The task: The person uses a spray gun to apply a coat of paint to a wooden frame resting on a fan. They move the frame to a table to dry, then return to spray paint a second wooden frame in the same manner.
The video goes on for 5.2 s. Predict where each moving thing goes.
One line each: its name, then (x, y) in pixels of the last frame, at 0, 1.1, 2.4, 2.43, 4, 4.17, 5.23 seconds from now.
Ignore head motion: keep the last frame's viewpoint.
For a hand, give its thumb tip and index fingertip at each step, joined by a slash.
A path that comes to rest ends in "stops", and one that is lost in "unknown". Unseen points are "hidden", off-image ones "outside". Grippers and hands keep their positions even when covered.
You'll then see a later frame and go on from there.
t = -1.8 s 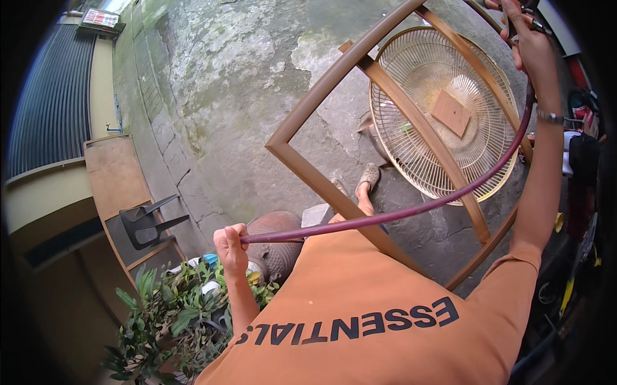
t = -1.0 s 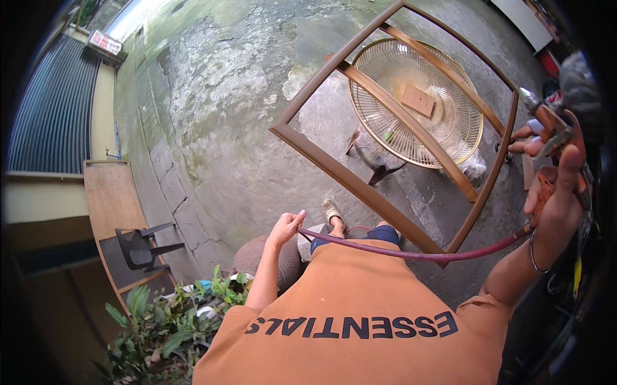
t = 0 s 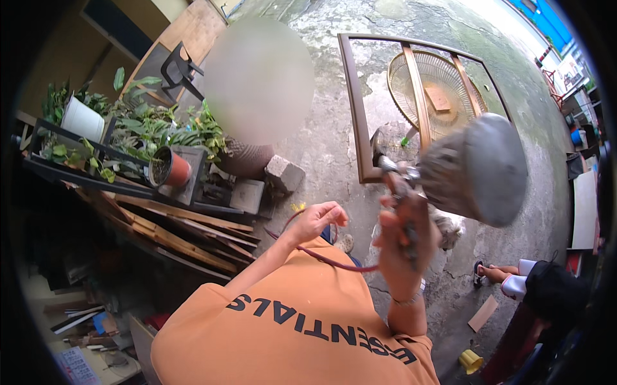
brown wooden frame: (424, 101) (424, 101) (424, 101) (424, 101) (432, 116) (434, 103) outside
paint spray gun with metal cup: (439, 183) (146, 260) (111, 191) (109, 193) hidden hidden hidden
red air hose: (330, 262) (187, 291) (263, 264) (262, 265) (302, 219) stops
left hand: (337, 209)/(344, 220) (155, 290)/(157, 285) (122, 212)/(117, 210) (121, 214)/(115, 212) (336, 89)/(345, 100) (326, 95)/(335, 106) outside
right hand: (378, 212)/(394, 198) (243, 300)/(246, 286) (330, 305)/(337, 306) (329, 303)/(335, 304) (515, 116)/(510, 125) (528, 109)/(524, 117) (198, 322)/(210, 326)

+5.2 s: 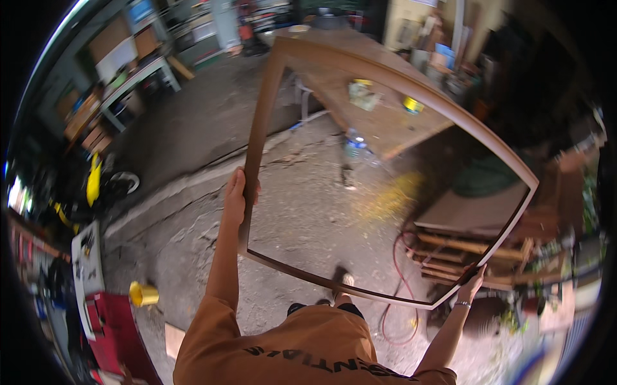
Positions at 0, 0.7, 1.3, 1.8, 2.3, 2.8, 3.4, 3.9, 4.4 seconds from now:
brown wooden frame: (376, 183) (211, 122) (230, 79) (274, 64) (305, 69) (314, 76) (309, 63) stops
left hand: (241, 168)/(255, 174) (130, 171)/(138, 172) (159, 89)/(164, 92) (225, 47)/(227, 52) (280, 38)/(279, 43) (295, 43)/(294, 48) (290, 45)/(289, 46) (256, 68)/(252, 71) (269, 64)/(273, 64)
right hand: (488, 265)/(476, 266) (345, 123)/(337, 128) (325, 80)/(317, 87) (338, 82)/(333, 89) (345, 89)/(342, 99) (288, 96)/(290, 104) (224, 115)/(220, 114) (215, 122)/(214, 124) (200, 105)/(201, 106)

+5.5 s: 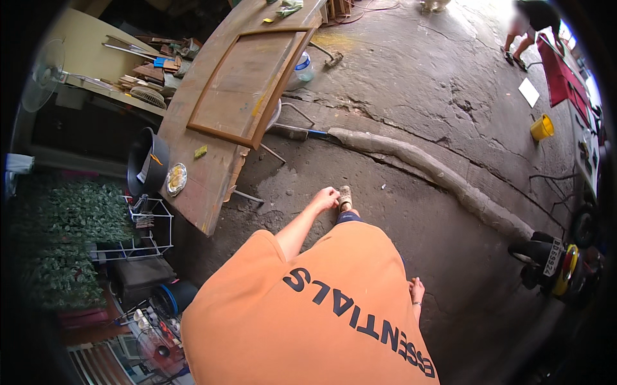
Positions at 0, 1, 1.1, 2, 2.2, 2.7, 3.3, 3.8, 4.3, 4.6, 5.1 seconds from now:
small clear bottle with white tip: hidden hidden hidden hidden hidden hidden hidden (527, 122) (549, 100) (559, 89) (571, 73)
left hand: (340, 194)/(337, 199) (468, 215)/(459, 215) (495, 213)/(486, 213) (502, 203)/(496, 205) (512, 203)/(506, 202) (542, 178)/(540, 182) (522, 157)/(517, 157) (530, 124)/(524, 122) (565, 111)/(563, 112) (570, 103)/(569, 103) (569, 74)/(568, 77)
right hand: (417, 276)/(411, 278) (442, 310)/(435, 308) (455, 309)/(449, 307) (511, 272)/(506, 274) (527, 257)/(522, 260) (518, 246)/(514, 250) (548, 184)/(545, 187) (560, 140)/(558, 147) (570, 98)/(572, 106) (572, 89)/(574, 94) (573, 70)/(575, 76)

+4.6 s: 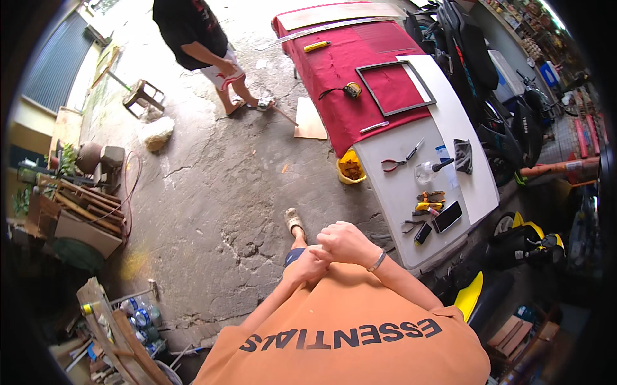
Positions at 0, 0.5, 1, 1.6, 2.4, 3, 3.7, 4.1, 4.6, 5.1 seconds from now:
small clear bottle with white tip: (286, 278) (298, 197) (278, 165) (316, 250) outside outside outside hidden hidden hidden
small translucent bottle cap: hidden (303, 191) (354, 163) (373, 203) (402, 327) hidden hidden hidden hidden hidden
left hand: (331, 254)/(332, 251) (295, 203)/(299, 204) (268, 169)/(281, 176) (334, 328)/(351, 316) outside outside unknown
right hand: (317, 248)/(329, 245) (295, 195)/(312, 190) (348, 167)/(356, 160) (370, 208)/(378, 198) (397, 324)/(405, 323) (344, 360)/(354, 362) outside outside outside outside

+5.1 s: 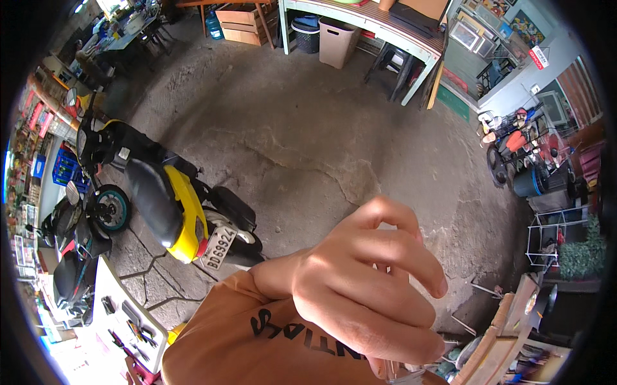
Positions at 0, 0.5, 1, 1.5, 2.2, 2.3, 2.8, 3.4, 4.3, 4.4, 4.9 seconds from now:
small clear bottle with white tip: (395, 371) (451, 36) hidden hidden outside outside outside hidden hidden hidden outside
left hand: (424, 365)/(429, 345) (453, 35)/(449, 35) outside outside outside outside outside outside outside outside outside
right hand: (377, 257)/(380, 247) (404, 124)/(405, 115) (347, 47)/(346, 42) (312, 12)/(311, 10) outside outside outside outside outside outside (160, 2)/(160, 2)

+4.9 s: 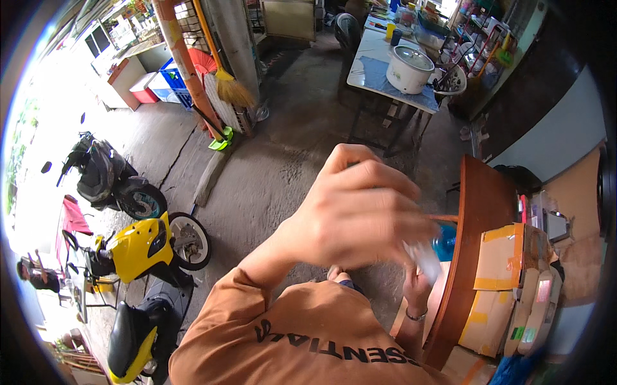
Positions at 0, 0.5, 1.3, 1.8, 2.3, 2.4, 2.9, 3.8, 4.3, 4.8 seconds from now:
small clear bottle with white tip: (422, 258) (356, 128) (317, 87) (290, 77) (276, 134) (276, 152) hidden hidden hidden hidden
small translucent bottle cap: hidden (371, 124) (318, 83) (291, 72) (275, 131) (274, 149) hidden hidden hidden hidden
left hand: (413, 256)/(426, 226) (357, 138)/(354, 127) (317, 91)/(318, 93) (293, 81)/(292, 83) (280, 131)/(277, 136) (282, 147)/(280, 153) (326, 198)/(318, 208) (297, 267)/(303, 264) (268, 305)/(271, 300) (247, 370)/(254, 365)
right hand: (410, 256)/(417, 246) (372, 130)/(373, 118) (316, 80)/(319, 81) (288, 71)/(294, 72) (293, 87)/(291, 88) (294, 91)/(291, 91) (258, 137)/(257, 138) (229, 235)/(233, 231) (198, 310)/(200, 306) (188, 331)/(191, 327)

